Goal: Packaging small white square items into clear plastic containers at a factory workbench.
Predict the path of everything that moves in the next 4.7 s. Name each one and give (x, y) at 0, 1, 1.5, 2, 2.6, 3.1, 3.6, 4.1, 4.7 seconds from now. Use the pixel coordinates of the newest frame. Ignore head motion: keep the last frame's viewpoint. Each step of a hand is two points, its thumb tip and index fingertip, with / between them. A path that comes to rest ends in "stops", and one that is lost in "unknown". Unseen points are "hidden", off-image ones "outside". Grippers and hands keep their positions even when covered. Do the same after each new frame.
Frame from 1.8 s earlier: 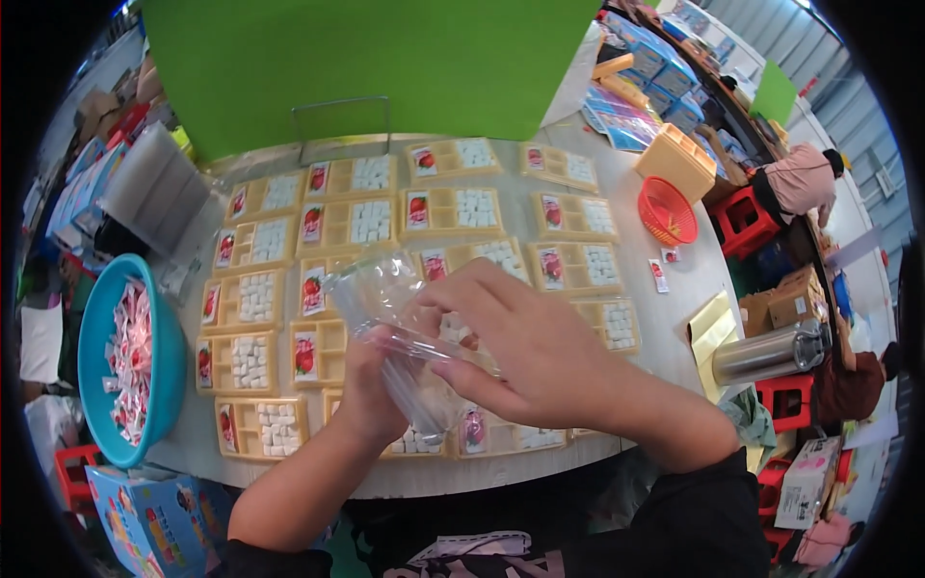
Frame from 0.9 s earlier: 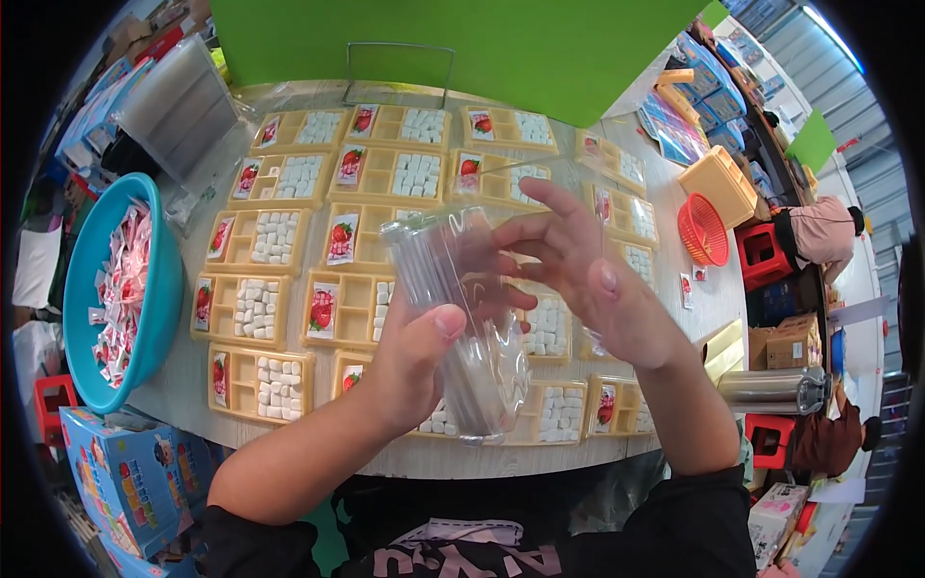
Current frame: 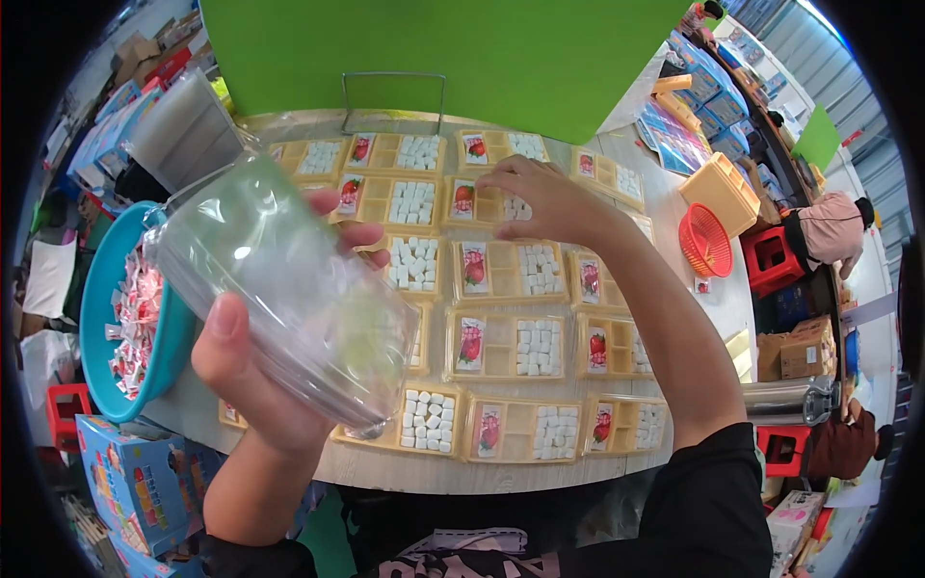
stack of clear plastic lids: (282, 289) (349, 276) (339, 275) (350, 271) (349, 279) (352, 268) (353, 272) (363, 268) (373, 270)
clear plastic lid: hidden hidden (396, 267) (512, 146) (504, 147) stops
left hand: (190, 286)/(292, 179) (376, 289)/(331, 203) (326, 280)/(357, 202) (300, 240)/(360, 190) (290, 246)/(376, 219) (327, 262)/(372, 201) (317, 260)/(369, 209) (338, 258)/(356, 207) (367, 284)/(355, 214)
right hand: (503, 235)/(486, 183) (398, 332)/(389, 243) (423, 323)/(404, 238) (527, 158)/(520, 117) (439, 216)/(434, 164) (370, 331)/(375, 197) (365, 342)/(375, 203) (362, 334)/(382, 205) (390, 336)/(383, 221)

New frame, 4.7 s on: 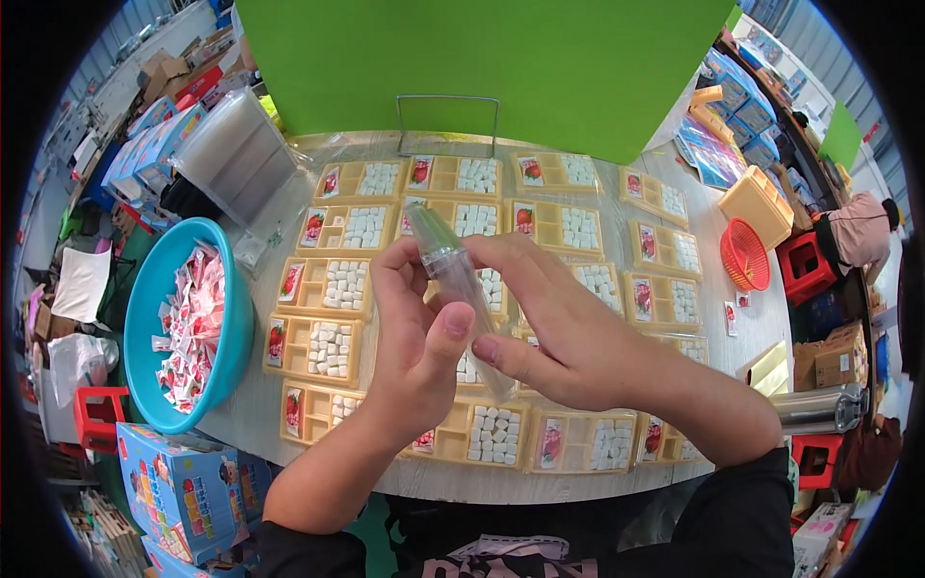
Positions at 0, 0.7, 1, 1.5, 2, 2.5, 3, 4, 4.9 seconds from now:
right hand: (478, 355)/(467, 247) (483, 343)/(464, 267) (487, 340)/(470, 260) (493, 338)/(474, 257) (493, 336)/(473, 260) (486, 345)/(475, 264) (491, 336)/(485, 264) (491, 320)/(485, 268) (501, 327)/(507, 310)

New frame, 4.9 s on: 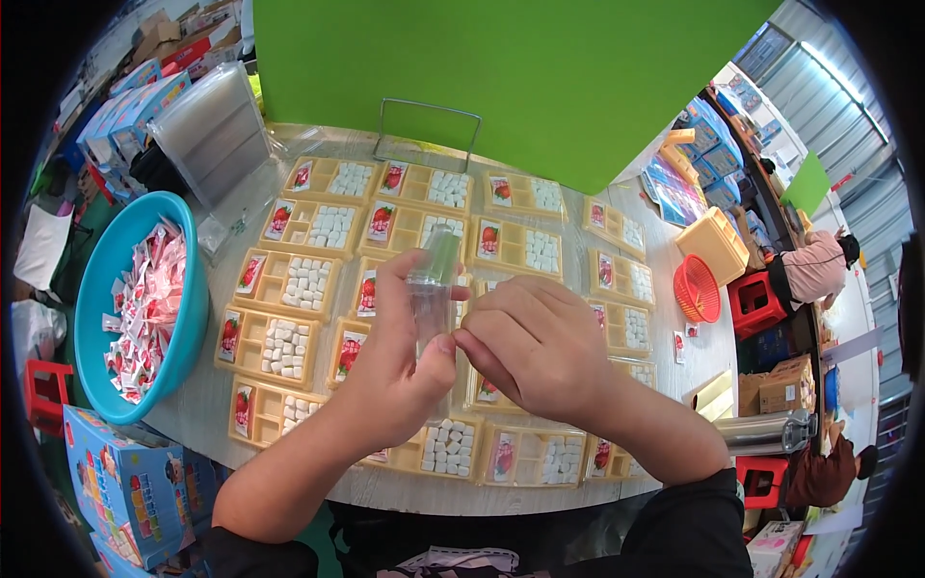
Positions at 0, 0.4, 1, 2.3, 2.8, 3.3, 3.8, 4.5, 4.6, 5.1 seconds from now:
stack of clear plastic lids: (434, 311) (441, 301) (442, 318) (408, 300) (401, 300) (471, 343) (559, 504) (761, 470) (749, 464) (684, 430)
left hand: (448, 342)/(428, 254) (450, 345)/(435, 254) (460, 352)/(440, 258) (423, 313)/(404, 231) (388, 309)/(402, 236) (496, 413)/(460, 311) (550, 504)/(541, 432) (702, 521)/(721, 411) (705, 508)/(716, 404) (658, 467)/(623, 368)
right hand: (468, 339)/(477, 323) (456, 345)/(466, 338) (484, 330)/(475, 333) (530, 212)/(525, 184) (421, 373)/(418, 255) (484, 424)/(503, 314) (584, 510)/(675, 436) (726, 515)/(792, 439) (719, 514)/(779, 436) (691, 498)/(779, 368)

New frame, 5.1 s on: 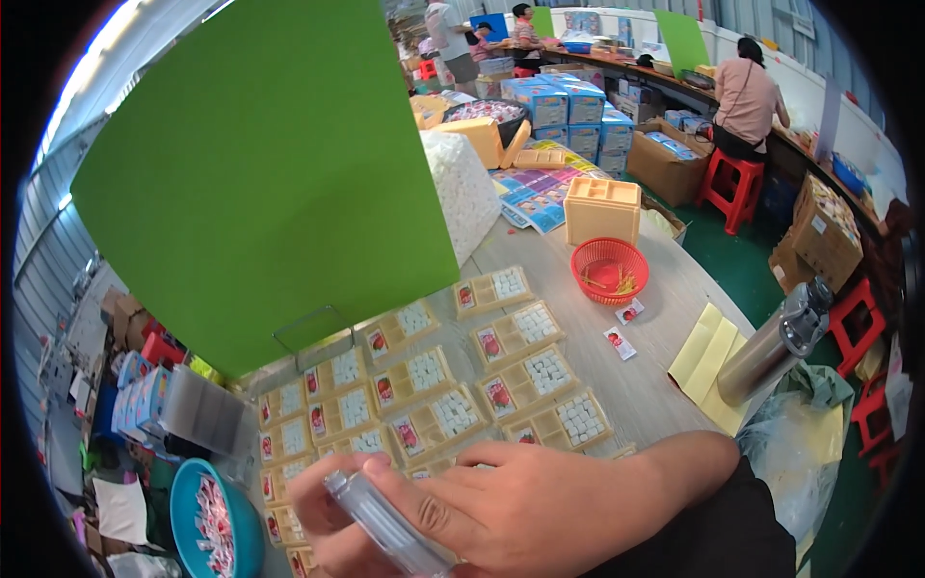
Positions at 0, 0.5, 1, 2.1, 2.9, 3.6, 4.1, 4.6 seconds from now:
stack of clear plastic lids: (390, 523) (449, 503) (434, 514) (322, 479) (204, 473) (221, 416) (257, 421) (263, 428)
clear plastic lid: hidden hidden hidden (470, 461) (394, 553) (398, 553) stops
left hand: (459, 542)/(380, 481) (480, 554)/(434, 527) (466, 566)/(428, 510) (296, 486)/(314, 412) (104, 440)/(125, 397) (150, 394)/(185, 351) (214, 400)/(250, 358) (210, 399)/(253, 357)
right hand: (447, 574)/(364, 473) (483, 558)/(394, 451) (474, 568)/(387, 452) outside/(387, 388) outside/(382, 542) outside/(377, 547) (263, 460)/(265, 373) (260, 461)/(264, 372)

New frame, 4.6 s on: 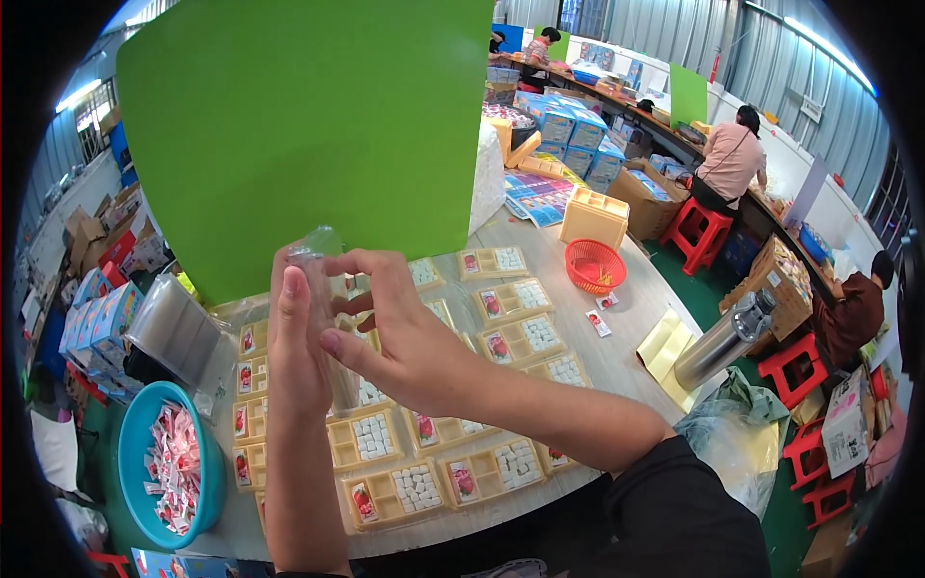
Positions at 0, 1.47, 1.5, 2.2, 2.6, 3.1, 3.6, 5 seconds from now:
stack of clear plastic lids: (327, 311) (345, 312) (345, 312) (330, 312) (281, 303) (223, 327) (240, 323) (341, 328)
clear plastic lid: hidden hidden hidden (366, 308) (359, 312) (345, 443) (352, 445) (365, 439)
left hand: (285, 263)/(324, 244) (320, 272)/(323, 247) (320, 272)/(323, 247) (287, 268)/(318, 243) (202, 245)/(256, 225) (136, 283)/(170, 220) (169, 243)/(209, 213) (313, 288)/(334, 252)
right hand: (323, 342)/(341, 256) (346, 320)/(341, 260) (349, 319)/(341, 260) (355, 317)/(355, 255) (368, 297)/(371, 232) (368, 459)/(350, 418) (359, 472)/(342, 433) (347, 352)/(359, 276)

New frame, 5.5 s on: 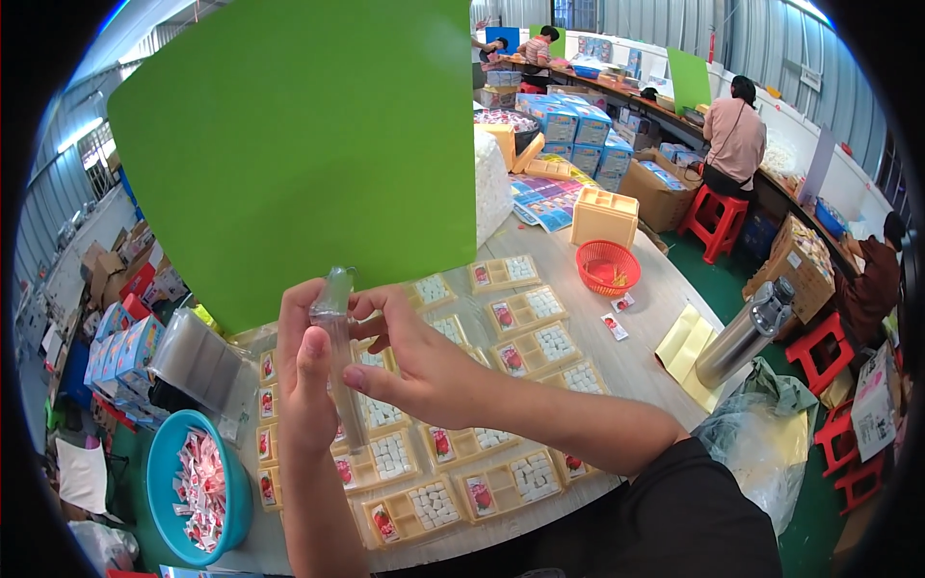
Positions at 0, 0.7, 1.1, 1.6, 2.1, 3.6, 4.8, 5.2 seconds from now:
stack of clear plastic lids: (341, 354) (352, 351) (356, 351) (353, 356) (345, 360) (247, 359) (279, 346) (335, 353)
clear plastic lid: hidden hidden hidden hidden hidden (361, 414) (332, 425) hidden
left hand: (309, 329)/(332, 287) (333, 327)/(340, 292) (338, 318)/(338, 291) (329, 312)/(328, 289) (318, 320)/(323, 284) (181, 290)/(207, 273) (212, 310)/(246, 256) (296, 334)/(306, 269)
right hand: (347, 376)/(353, 311) (341, 375)/(355, 320) (349, 362)/(355, 323) (358, 357)/(355, 324) (350, 353)/(365, 312) (367, 431)/(369, 399) (386, 326)/(378, 326) (338, 391)/(343, 300)

